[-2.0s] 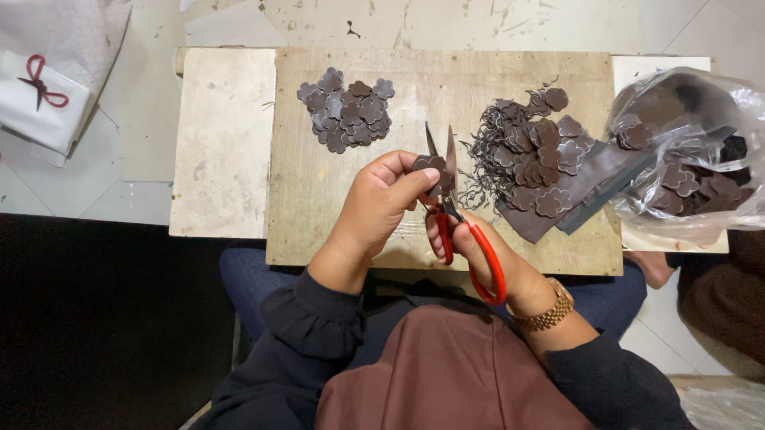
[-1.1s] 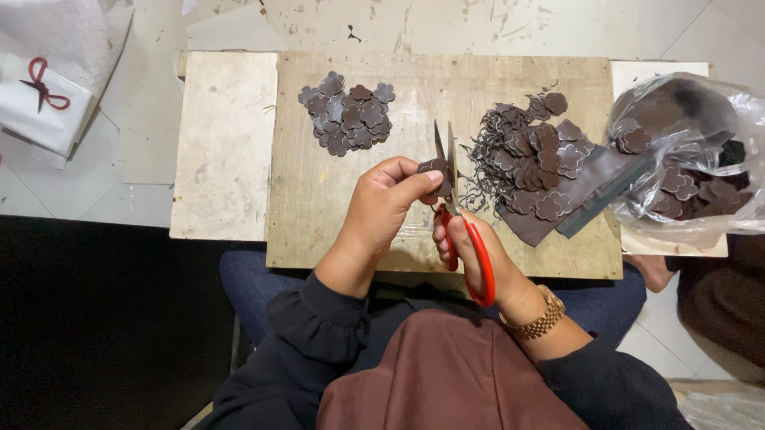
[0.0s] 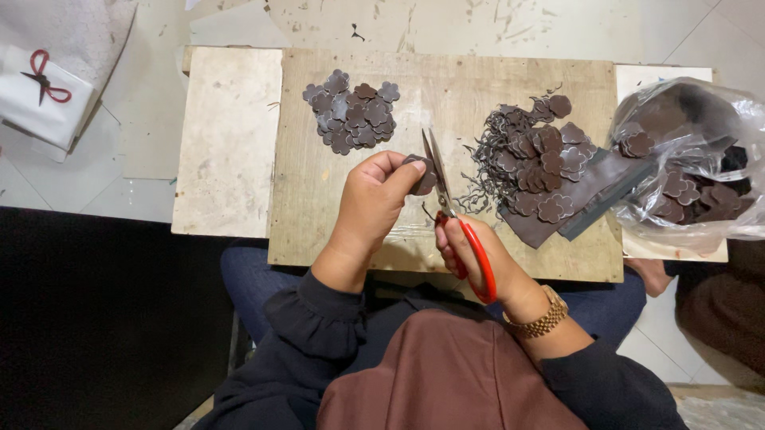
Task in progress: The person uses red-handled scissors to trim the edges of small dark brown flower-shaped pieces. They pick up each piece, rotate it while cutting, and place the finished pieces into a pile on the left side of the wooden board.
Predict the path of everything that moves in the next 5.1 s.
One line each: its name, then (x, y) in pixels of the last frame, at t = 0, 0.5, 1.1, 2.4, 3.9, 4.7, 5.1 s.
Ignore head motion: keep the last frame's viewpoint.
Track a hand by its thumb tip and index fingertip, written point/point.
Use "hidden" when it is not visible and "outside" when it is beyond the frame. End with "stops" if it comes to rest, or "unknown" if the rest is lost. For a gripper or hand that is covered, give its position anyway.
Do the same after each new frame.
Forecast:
large red-handled scissors: (447, 208) (443, 216) (444, 215) (468, 205) (503, 174) (490, 192) (454, 214)
dark brown flower-shaped piece: (421, 174) (416, 185) (415, 184) (435, 215) (446, 195) (436, 162) (430, 161)
left hand: (417, 165)/(422, 171) (418, 176)/(414, 186) (417, 175)/(415, 183) (431, 199)/(433, 210) (455, 209)/(454, 193) (430, 168)/(432, 166) (424, 165)/(423, 167)
right hand: (451, 221)/(444, 247) (448, 232)/(436, 247) (448, 231)/(444, 250) (494, 210)/(446, 244) (468, 198)/(479, 182) (466, 211)/(459, 202) (449, 235)/(431, 231)

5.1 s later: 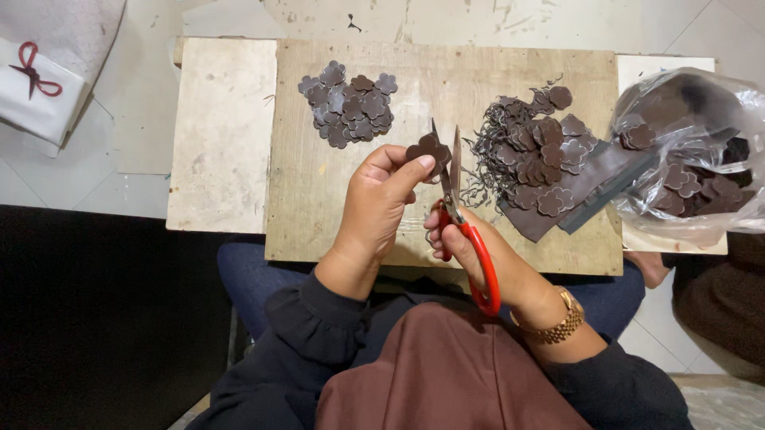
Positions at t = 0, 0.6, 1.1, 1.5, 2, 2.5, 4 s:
left hand: (424, 160)/(423, 162) (430, 165)/(425, 168) (432, 163)/(424, 167) (430, 163)/(424, 166) (428, 162)/(424, 163) (424, 162)/(415, 149) (419, 169)/(401, 148)
right hand: (448, 232)/(430, 227) (447, 232)/(426, 230) (450, 224)/(430, 229) (450, 220)/(431, 229) (457, 225)/(440, 237) (459, 221)/(443, 242) (453, 224)/(439, 241)

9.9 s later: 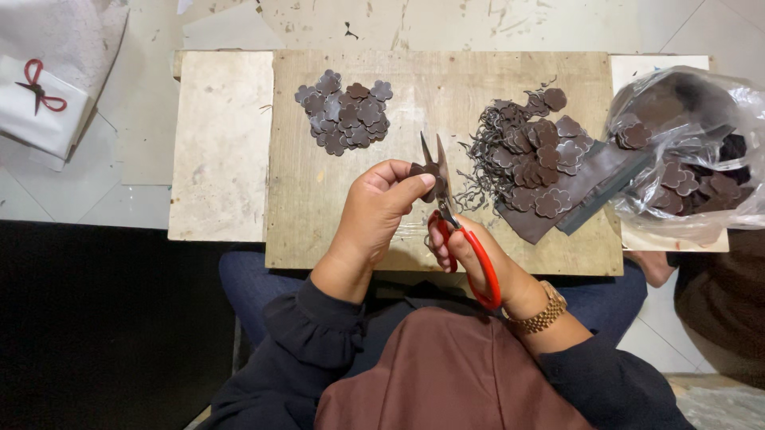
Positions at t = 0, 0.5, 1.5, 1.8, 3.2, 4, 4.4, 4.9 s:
large red-handled scissors: (447, 215) (447, 214) (443, 221) (435, 228) (446, 219) stops
dark brown flower-shaped piece: (426, 180) (425, 181) (417, 182) (412, 191) (430, 194) (430, 189) (427, 188) (424, 188)
left hand: (426, 179)/(427, 178) (425, 179)/(426, 178) (419, 186)/(408, 165) (410, 193)/(390, 169) (430, 191)/(423, 189) (429, 186)/(425, 179) (427, 181)/(426, 178) (424, 181)/(423, 180)
right hand: (456, 232)/(433, 244) (457, 235)/(432, 240) (451, 249)/(429, 245) (454, 253)/(429, 260) (459, 241)/(428, 246) (451, 239)/(429, 237) (453, 242)/(425, 238) (451, 238)/(436, 249)

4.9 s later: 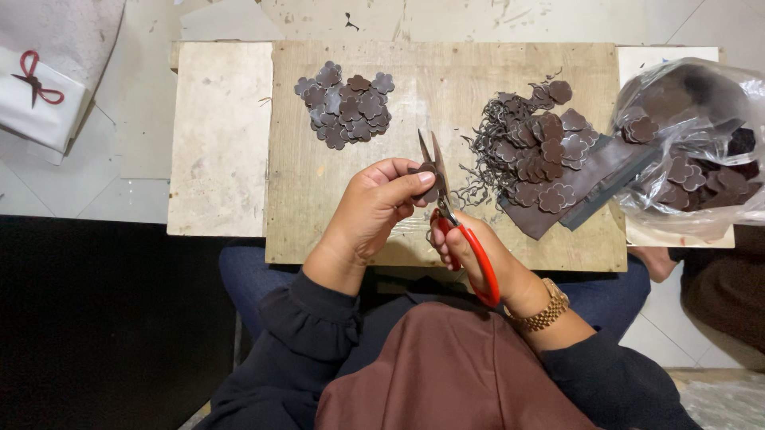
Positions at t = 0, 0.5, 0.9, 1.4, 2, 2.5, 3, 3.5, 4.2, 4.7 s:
dark brown flower-shaped piece: (426, 182) (421, 180) (417, 179) (416, 180) (414, 180) (411, 173) (411, 172) (419, 179) (416, 177) (412, 177)
left hand: (426, 175)/(425, 174) (422, 176)/(423, 172) (416, 171)/(419, 173) (414, 171)/(417, 173) (412, 169)/(414, 172) (413, 173)/(411, 166) (412, 170)/(407, 157) (423, 179)/(416, 161) (420, 178)/(408, 158) (415, 176)/(403, 156)

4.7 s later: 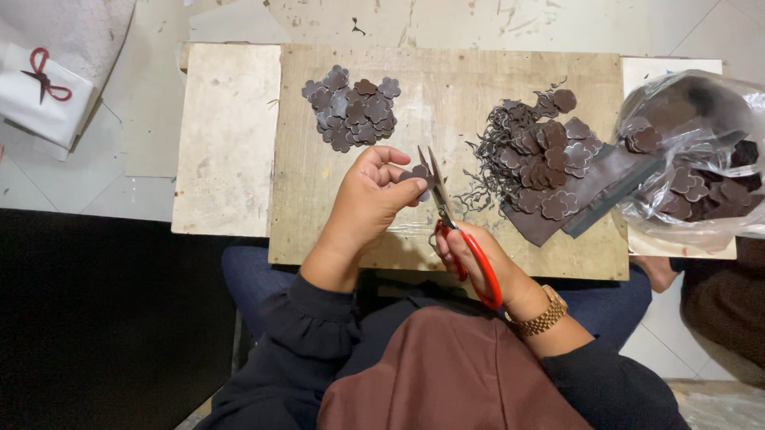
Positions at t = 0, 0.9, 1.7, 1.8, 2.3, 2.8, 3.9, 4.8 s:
dark brown flower-shaped piece: (417, 182) (429, 175) (428, 170) (428, 170) (422, 172) (421, 173) (419, 173) (427, 173)
left hand: (420, 181)/(408, 161) (433, 181)/(434, 188) (429, 175)/(432, 185) (427, 175)/(431, 184) (425, 176)/(427, 187) (426, 179)/(422, 193) stops
right hand: (451, 229)/(444, 252) (456, 231)/(438, 247) (458, 225)/(445, 246) (457, 226)/(446, 247) (452, 232)/(441, 251) (456, 233)/(442, 252) (453, 235)/(441, 252) (457, 241)/(429, 239)

